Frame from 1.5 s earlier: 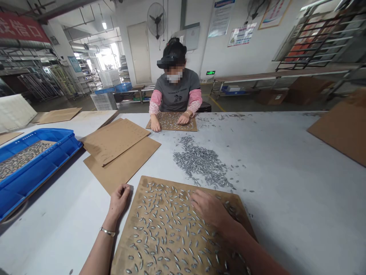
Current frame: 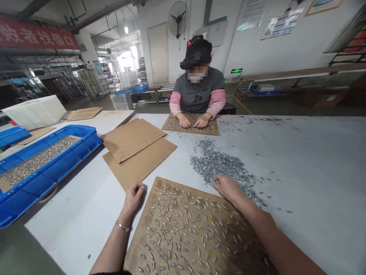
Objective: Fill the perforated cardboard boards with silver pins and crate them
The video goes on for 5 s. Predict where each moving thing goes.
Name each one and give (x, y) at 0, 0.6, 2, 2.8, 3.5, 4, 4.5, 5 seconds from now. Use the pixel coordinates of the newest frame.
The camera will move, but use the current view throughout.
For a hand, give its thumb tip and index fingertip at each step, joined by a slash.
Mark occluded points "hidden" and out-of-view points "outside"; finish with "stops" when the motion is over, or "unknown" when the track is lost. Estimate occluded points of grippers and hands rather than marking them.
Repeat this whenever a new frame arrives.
handful of silver pins: hidden hidden hidden hidden (201, 271) (186, 266) (188, 260) (186, 261)
left hand: (145, 186)/(145, 189) (145, 187)/(145, 190) (144, 186)/(144, 189) (141, 180)/(139, 182) (214, 261)/(216, 267) (193, 247)/(192, 256) (196, 243)/(195, 252) (195, 244)/(194, 253)
right hand: (213, 183)/(213, 181) (207, 179)/(211, 178) (206, 178)/(207, 174) unknown

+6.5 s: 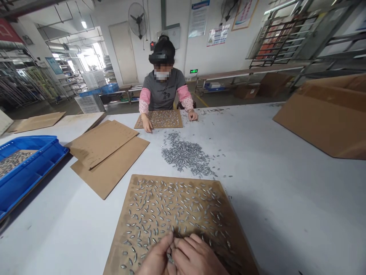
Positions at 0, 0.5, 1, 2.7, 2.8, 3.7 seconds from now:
right hand: (173, 254)/(175, 260) (175, 257)/(173, 265) (194, 194)/(194, 199) (210, 206)/(207, 211) (209, 201)/(208, 206) (205, 201)/(203, 207)

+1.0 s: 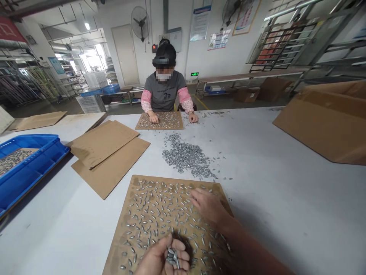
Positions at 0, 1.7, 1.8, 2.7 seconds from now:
left hand: (171, 233)/(181, 247) (178, 239)/(187, 252) (179, 239)/(186, 251) (178, 236)/(185, 247)
right hand: (194, 195)/(195, 201) (210, 207)/(208, 213) (210, 203)/(208, 207) (205, 203)/(203, 208)

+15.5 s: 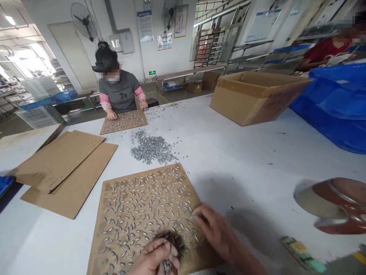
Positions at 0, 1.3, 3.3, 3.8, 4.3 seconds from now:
handful of silver pins: (167, 265) (166, 256) hidden hidden hidden
left hand: (169, 241)/(173, 251) (167, 231)/(175, 235) unknown
right hand: (195, 217)/(193, 223) (164, 256)/(170, 261) (187, 197)/(187, 204) (165, 250)/(166, 249) (171, 242)/(170, 246)

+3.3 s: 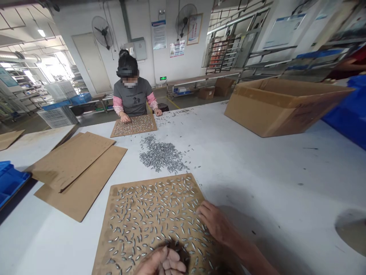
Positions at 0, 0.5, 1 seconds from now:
right hand: (199, 211)/(199, 218) (174, 270)/(175, 269) (180, 261)/(179, 265)

